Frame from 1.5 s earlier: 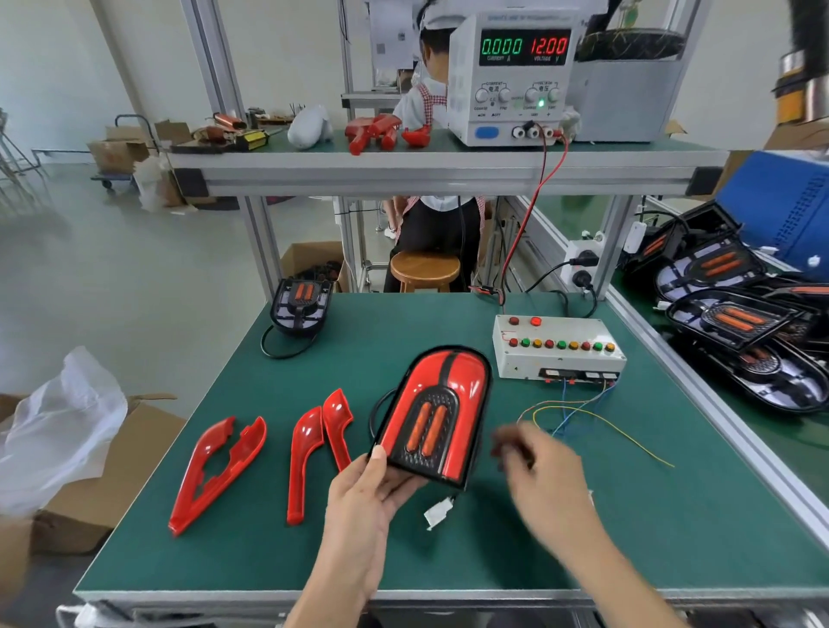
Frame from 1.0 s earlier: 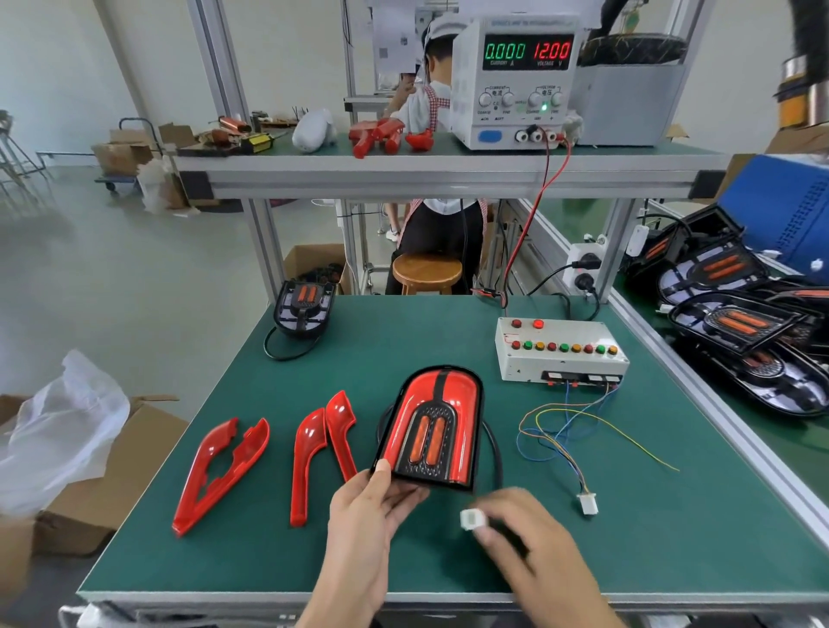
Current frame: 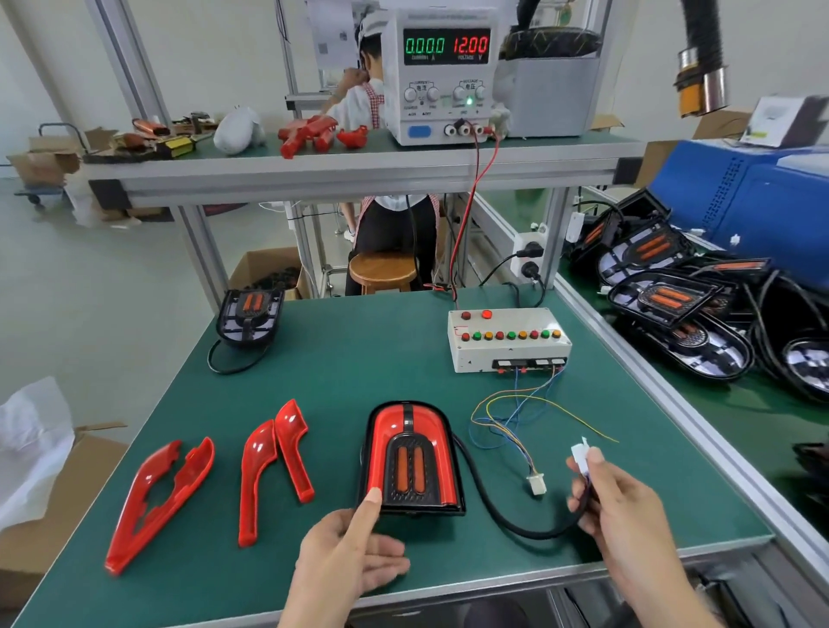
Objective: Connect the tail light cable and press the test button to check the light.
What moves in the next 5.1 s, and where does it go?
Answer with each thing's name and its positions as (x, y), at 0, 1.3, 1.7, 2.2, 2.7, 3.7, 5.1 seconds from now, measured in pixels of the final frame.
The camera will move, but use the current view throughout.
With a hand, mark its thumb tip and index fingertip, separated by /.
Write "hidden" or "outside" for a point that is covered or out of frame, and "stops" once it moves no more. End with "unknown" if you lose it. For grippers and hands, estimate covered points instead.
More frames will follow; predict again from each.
red and black tail light with cable: (412, 457) (407, 455) (407, 455) (407, 455) (407, 455) (407, 455) (463, 434)
white test connector with colored wires: (536, 484) (539, 439) (544, 442) (540, 443) (552, 435) (554, 442) (632, 493)
left hand: (377, 493)/(374, 518) (540, 421)/(534, 432) (550, 432)/(542, 433) (549, 437)/(550, 445) (548, 426)/(566, 434) (544, 440)/(564, 445) (424, 414)/(424, 427)
right hand: (588, 451)/(560, 468) (557, 452)/(546, 468) (541, 461)/(544, 473) (538, 462)/(542, 480) (552, 444)/(550, 476) (552, 442)/(541, 477) (496, 477)/(491, 491)

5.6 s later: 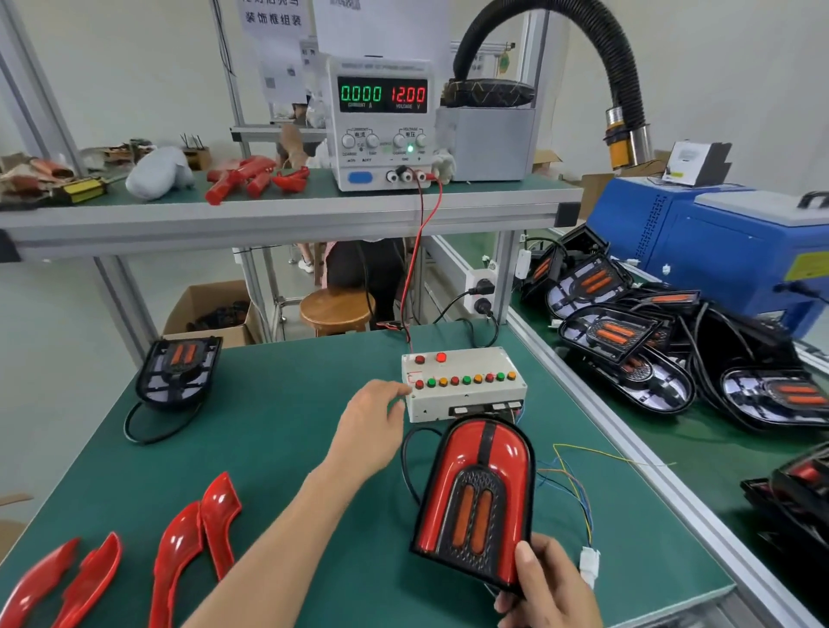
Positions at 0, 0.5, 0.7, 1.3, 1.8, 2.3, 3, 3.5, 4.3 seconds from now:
red and black tail light with cable: (477, 500) (496, 473) stops
left hand: (396, 403)/(409, 389) (405, 404)/(427, 377) (404, 411)/(428, 373) (402, 411)/(428, 377) (410, 409)/(436, 373) (415, 401)/(445, 370) (411, 400)/(446, 373) (436, 368)/(453, 365) (498, 362)/(496, 352)
right hand: (513, 546)/(500, 552) (527, 523)/(515, 522) (530, 526)/(517, 525) (528, 528)/(517, 526) (528, 528)/(515, 529) (528, 525)/(517, 525) stops

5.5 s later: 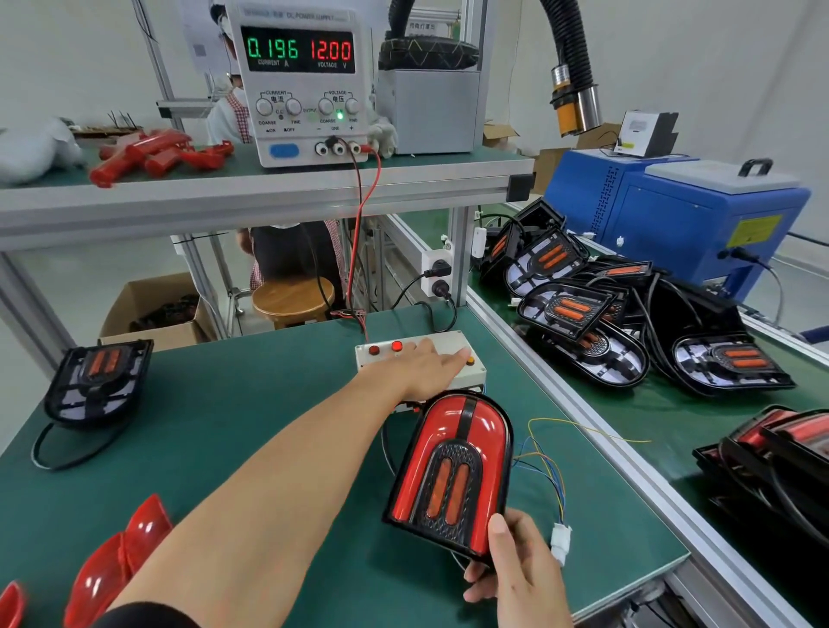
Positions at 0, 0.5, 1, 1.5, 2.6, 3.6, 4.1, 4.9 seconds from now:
red and black tail light with cable: (452, 475) (448, 477) (411, 506) (376, 551) (374, 545) (374, 545) (374, 545) (386, 552)
white test connector with colored wires: (561, 535) (561, 535) (561, 535) (561, 535) (519, 491) (510, 482) (505, 483) (523, 527)
left hand: (455, 353)/(462, 344) (394, 397)/(397, 419) (354, 526)/(364, 556) (319, 567)/(311, 616) (495, 488)/(508, 502) (503, 463)/(527, 490) (489, 447)/(520, 481) (352, 522)/(326, 583)
right hand: (487, 521)/(476, 522) (487, 524)/(472, 525) (467, 537)/(448, 548) (430, 567)/(424, 590) (500, 495)/(515, 518) (497, 490)/(506, 523) (502, 515)/(514, 541) (481, 577)/(494, 603)

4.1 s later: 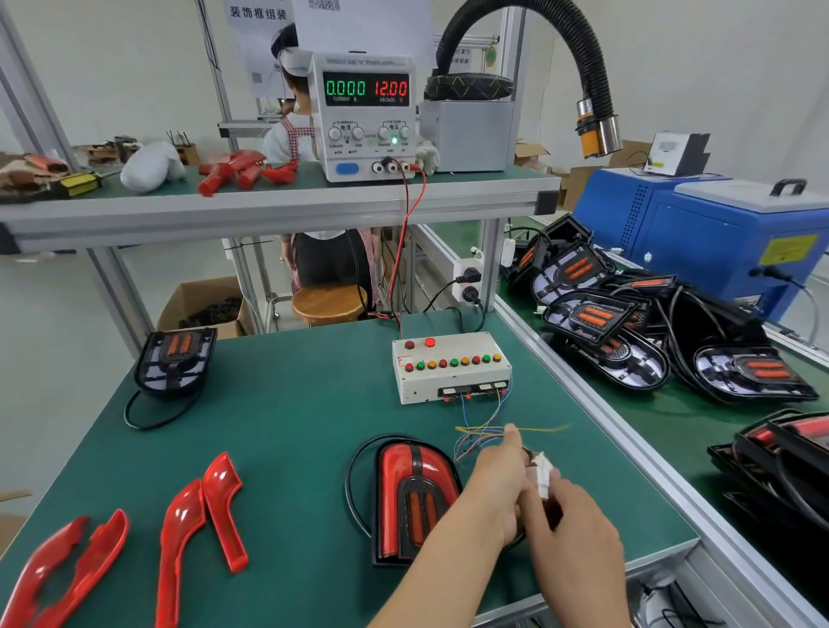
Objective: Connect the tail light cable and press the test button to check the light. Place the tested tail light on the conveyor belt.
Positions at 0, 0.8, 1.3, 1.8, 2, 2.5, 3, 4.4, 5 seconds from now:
red and black tail light with cable: (414, 499) (421, 505) (379, 488) (324, 476) (321, 470) (359, 500) (357, 485) (614, 435) (646, 454)
white test connector with colored wires: (526, 458) (540, 491) stops
left hand: (513, 427)/(540, 459) (395, 474)/(370, 526) (350, 490)/(360, 527) (306, 488)/(335, 510) (313, 484)/(342, 500) (340, 522)/(382, 518) (333, 495)/(360, 489) (583, 419)/(589, 441) (619, 438)/(631, 448)
right hand: (523, 480)/(533, 506) (503, 528)/(514, 547) (494, 551)/(474, 579) (412, 601)/(401, 580) (387, 584)/(378, 567) (380, 517)/(378, 488) (455, 469)/(410, 473) (652, 462)/(637, 439) (691, 459)/(676, 475)

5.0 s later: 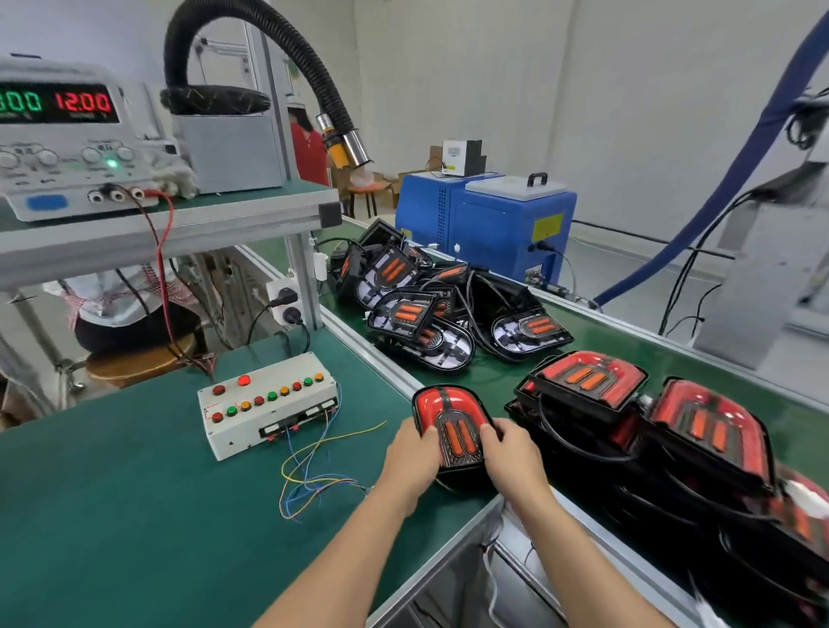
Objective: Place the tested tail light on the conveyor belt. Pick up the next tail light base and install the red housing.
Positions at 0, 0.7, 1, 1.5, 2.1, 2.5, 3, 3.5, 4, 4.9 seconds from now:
left hand: (430, 425)/(442, 430) (429, 429)/(445, 432) (413, 429)/(404, 414) (147, 515)/(178, 517) outside outside outside outside outside outside
right hand: (486, 423)/(479, 441) (495, 429)/(499, 429) (479, 440)/(485, 422) (173, 551)/(158, 560) (109, 605)/outside (107, 620)/(80, 616) (107, 618)/(86, 619) (103, 606)/(83, 625) (119, 607)/outside (114, 617)/(88, 627)

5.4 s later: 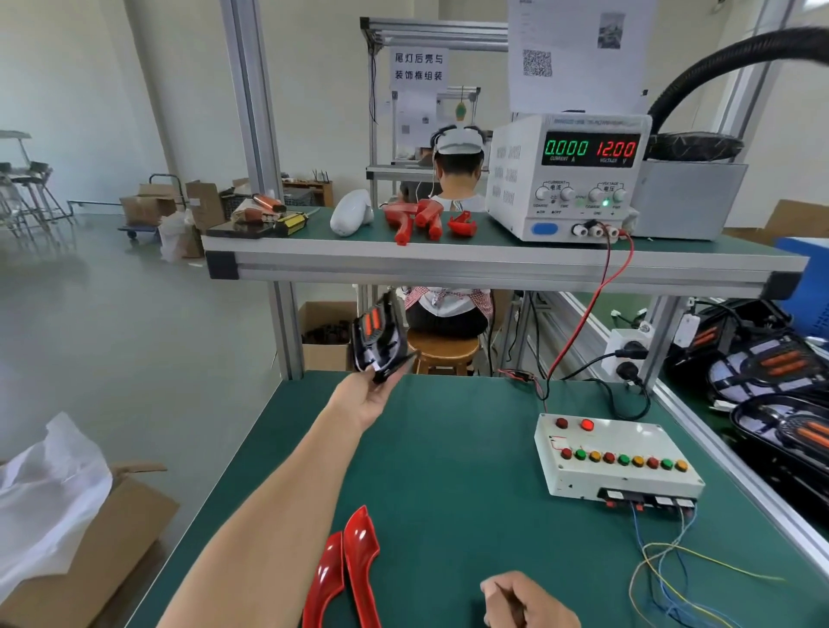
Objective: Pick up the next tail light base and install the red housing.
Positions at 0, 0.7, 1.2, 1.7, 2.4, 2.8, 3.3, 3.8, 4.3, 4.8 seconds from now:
black tail light base with white panel: (378, 337) (403, 394) (450, 432) (472, 581) outside outside outside stops
curved red housing piece: (361, 565) (361, 565) (361, 565) (361, 565) (361, 565) (368, 582) (398, 538) (506, 532) (511, 573) (505, 610)
left hand: (380, 369)/(388, 361) (400, 435)/(415, 427) (408, 459)/(428, 463) (409, 556)/(420, 565) outside (394, 575)/(352, 584) (398, 578)/(386, 558) (558, 622)/(554, 609) (397, 585)/outside (451, 601)/outside
right hand: (484, 599)/(482, 614) (490, 598)/(489, 621) (494, 593)/(493, 614) (579, 588)/(564, 568) outside outside outside outside (579, 611)/(577, 605) (569, 627)/(558, 607)

